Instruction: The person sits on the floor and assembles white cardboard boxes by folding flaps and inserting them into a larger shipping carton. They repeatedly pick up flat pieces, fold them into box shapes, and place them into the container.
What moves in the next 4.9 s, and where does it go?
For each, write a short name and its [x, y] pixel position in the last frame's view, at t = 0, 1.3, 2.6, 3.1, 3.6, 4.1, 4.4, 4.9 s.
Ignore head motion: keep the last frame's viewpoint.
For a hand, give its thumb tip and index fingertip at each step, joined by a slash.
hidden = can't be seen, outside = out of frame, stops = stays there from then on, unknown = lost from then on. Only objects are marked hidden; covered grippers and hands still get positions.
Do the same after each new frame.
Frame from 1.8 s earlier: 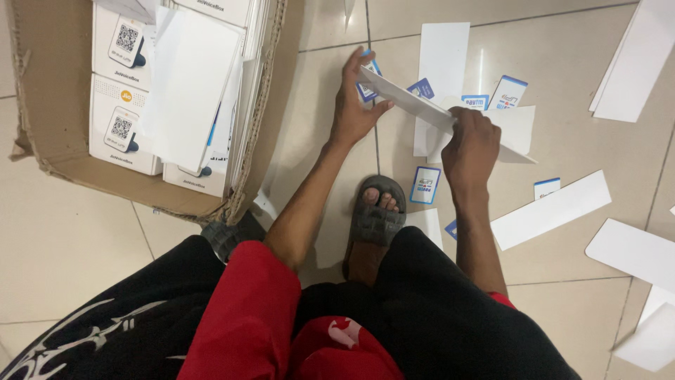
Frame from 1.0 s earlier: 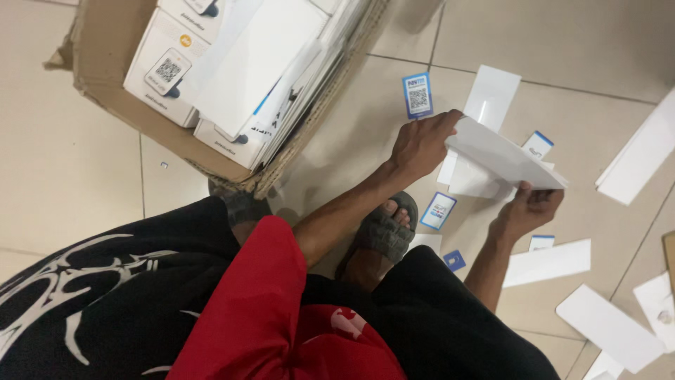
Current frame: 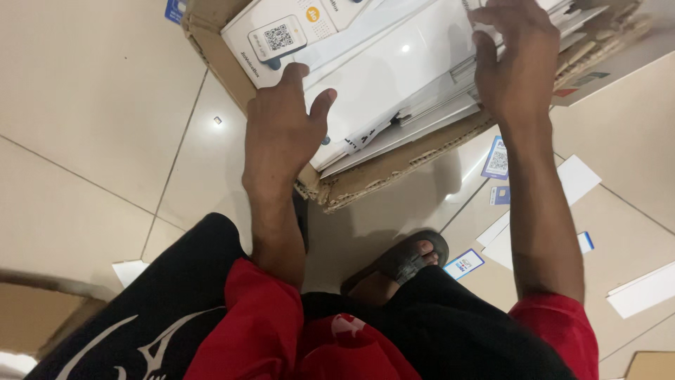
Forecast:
long white sheet stack: [395, 74] [413, 91] [413, 91] [413, 91] [413, 91] [413, 91] [413, 91] hidden
bunch of white paper sheets: [506, 237] [546, 250] [533, 238] [519, 229] [562, 211] [538, 216] [584, 192] [418, 103]
Paytm QR code card: [498, 159] [530, 195] hidden hidden [514, 224] stops
left hand: [332, 90]/[308, 78] [534, 244]/[570, 224] [558, 251]/[566, 223] [554, 235]/[555, 207] [570, 228]/[569, 188] [523, 207]/[541, 165] [549, 194]/[571, 141] [349, 138]/[340, 117]
right hand: [480, 35]/[475, 19] [565, 313]/[586, 332] [557, 271]/[586, 273] [557, 253]/[570, 248] [596, 265]/[639, 267] [566, 245]/[580, 241] [621, 228]/[640, 216] [463, 83]/[453, 63]

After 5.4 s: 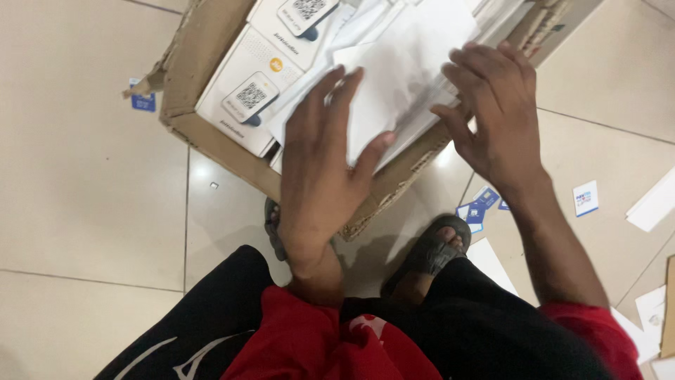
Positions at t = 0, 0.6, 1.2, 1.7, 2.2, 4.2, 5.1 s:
bunch of white paper sheets: [395, 74] [353, 98] stops
white paper strip: [490, 266] [502, 264] [564, 177] [558, 161] [542, 172] [452, 43] [351, 48]
Paytm QR code card: [516, 185] [516, 185] [516, 185] [516, 185] [587, 139] [599, 141] [577, 133]
blue-bordered Paytm UPI card: [469, 218] [492, 215] [558, 139] [568, 122] [561, 151] [440, 18] [405, 22]
white Paytm UPI card: [585, 197] [585, 197] [585, 197] [642, 138] [598, 176] hidden hidden
small blue SIM card: [486, 198] [504, 186] [530, 157] [551, 133] [548, 157] hidden [400, 44]
left hand: [392, 132]/[356, 69] [514, 216]/[526, 172] [554, 159]/[586, 129] [536, 163]/[583, 108] [534, 149]/[579, 120] [453, 50]/outside [548, 161]/[577, 124]
right hand: [434, 108]/[448, 70] [493, 260]/[524, 246] [541, 186]/[576, 166] [594, 173]/[654, 128] [575, 194]/[618, 155] [547, 55]/[575, 16] [533, 180]/[547, 175]

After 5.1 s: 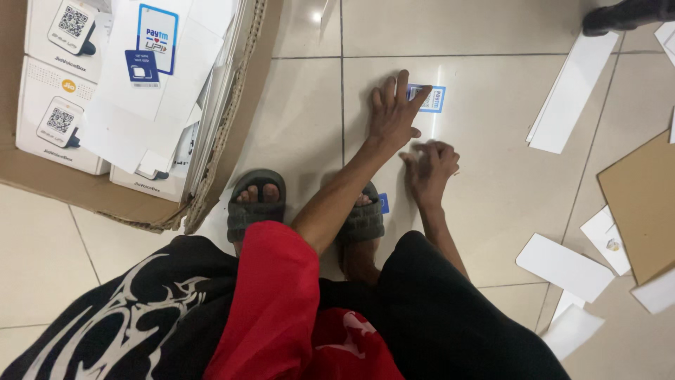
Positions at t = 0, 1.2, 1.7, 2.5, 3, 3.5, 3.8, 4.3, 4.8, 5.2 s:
Paytm QR code card: [427, 98] [366, 74] outside [55, 71] stops
small blue SIM card: [383, 203] hidden hidden [320, 32] [78, 28] stops
left hand: [417, 133]/[425, 89] [368, 74]/[362, 51] [163, 7]/outside [243, 41]/[238, 1] [208, 87]/[211, 66] outside outside outside outside outside
right hand: [404, 156]/[416, 148] [381, 219]/[372, 197] [385, 214]/[368, 178] [317, 50]/[336, 34] outside outside outside outside outside outside

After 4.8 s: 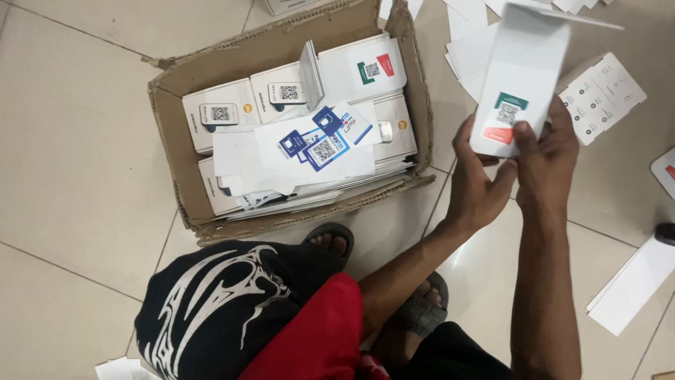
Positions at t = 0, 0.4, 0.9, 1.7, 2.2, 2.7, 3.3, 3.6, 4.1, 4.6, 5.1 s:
white QR code stand: [519, 84] [366, 81] [353, 99] stops
small white product box: [601, 98] [601, 98] [601, 98] [582, 129] [554, 146] [527, 171] [510, 167] [517, 141] [379, 132] [373, 114] [386, 89]
left hand: [506, 165]/[468, 123] [396, 138]/[359, 118] [502, 151]/[476, 106] [552, 172]/[531, 126] [518, 164]/[503, 119] [487, 195]/[490, 182] [490, 213]/[490, 198] [480, 200]/[471, 179] [346, 154]/[327, 133] [338, 153]/[323, 137] [493, 176]/[481, 128]
right hand: [516, 124]/[537, 96] [399, 117]/[395, 97] [455, 147]/[453, 136] [547, 169]/[581, 159] [514, 189]/[569, 164] [507, 198]/[537, 204] [493, 196]/[534, 186] [479, 187]/[544, 173] [371, 186]/[403, 138] [340, 164]/[392, 120] [467, 213]/[495, 188]

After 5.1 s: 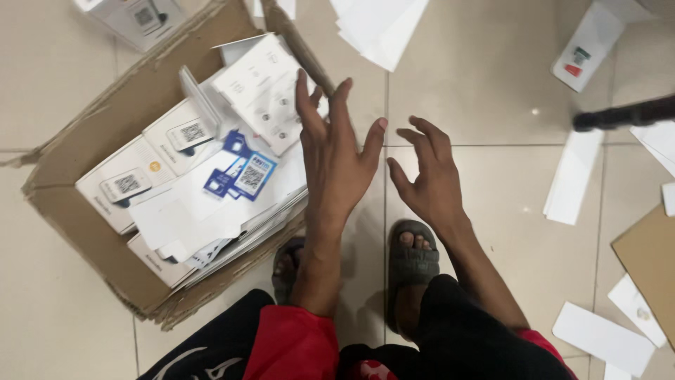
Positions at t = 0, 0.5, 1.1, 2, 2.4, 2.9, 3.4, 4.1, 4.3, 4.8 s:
brown cardboard sheet: [649, 264] [649, 264] [649, 264] [591, 309] [564, 312] [525, 304] [525, 304] [518, 304] [513, 275] [505, 243]
stack of white paper strips: [573, 176] [573, 176] [573, 176] [513, 221] [505, 206] [468, 208] [461, 206] [442, 187] stops
white QR code stand: [603, 339] [603, 339] [603, 339] [603, 339] [603, 339] outside [591, 246] stops
white foam sheet: hidden outside outside outside outside outside outside outside [604, 370] [556, 316]
white paper strip: hidden outside outside outside outside outside outside outside outside [540, 287]
left hand: [385, 127]/[351, 87] [501, 213]/[504, 183] [547, 220]/[560, 189] [521, 254]/[548, 215] [503, 259]/[539, 220] [477, 287]/[495, 244] [488, 287]/[507, 250] [471, 280]/[502, 253] [461, 257]/[490, 228] [456, 242]/[478, 200]
right hand: [391, 168]/[405, 133] [535, 306]/[561, 335] [603, 353]/outside [570, 292]/[585, 315] [547, 298]/[570, 305] [554, 337]/[589, 358] outside [499, 352]/[520, 365] [494, 331]/[519, 337] [502, 313]/[532, 304]

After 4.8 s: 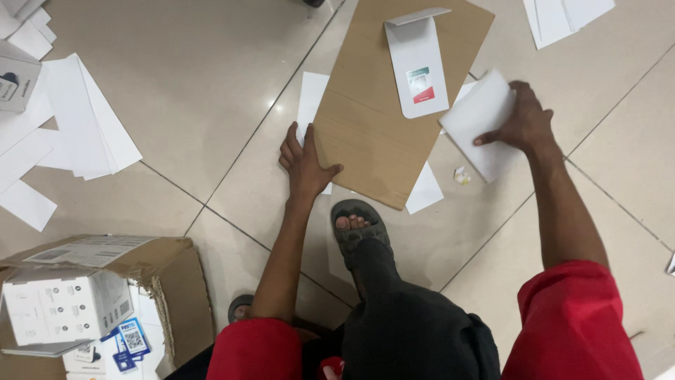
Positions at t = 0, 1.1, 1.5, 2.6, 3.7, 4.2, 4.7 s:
brown cardboard sheet: [392, 100] [381, 116] [377, 94] [351, 64] [351, 64] [351, 64] [381, 40]
white foam sheet: [483, 125] [442, 171] [561, 175] [108, 339] outside stops
white paper strip: [462, 97] [489, 107] [501, 111] outside hidden hidden hidden
Paytm QR code card: hidden hidden [409, 120] [409, 120] [409, 120] [409, 120] [469, 93]
left hand: [341, 169]/[308, 125] [301, 131]/[326, 134] [310, 137]/[300, 111] outside outside/[159, 375] [164, 315]/[152, 298] [308, 110]/[286, 78]
right hand: [478, 144]/[515, 87] [452, 151]/[448, 119] [577, 161]/[618, 143] [113, 317]/[102, 289] [120, 334]/[106, 334] [348, 103]/[336, 62] [443, 115]/[468, 77]

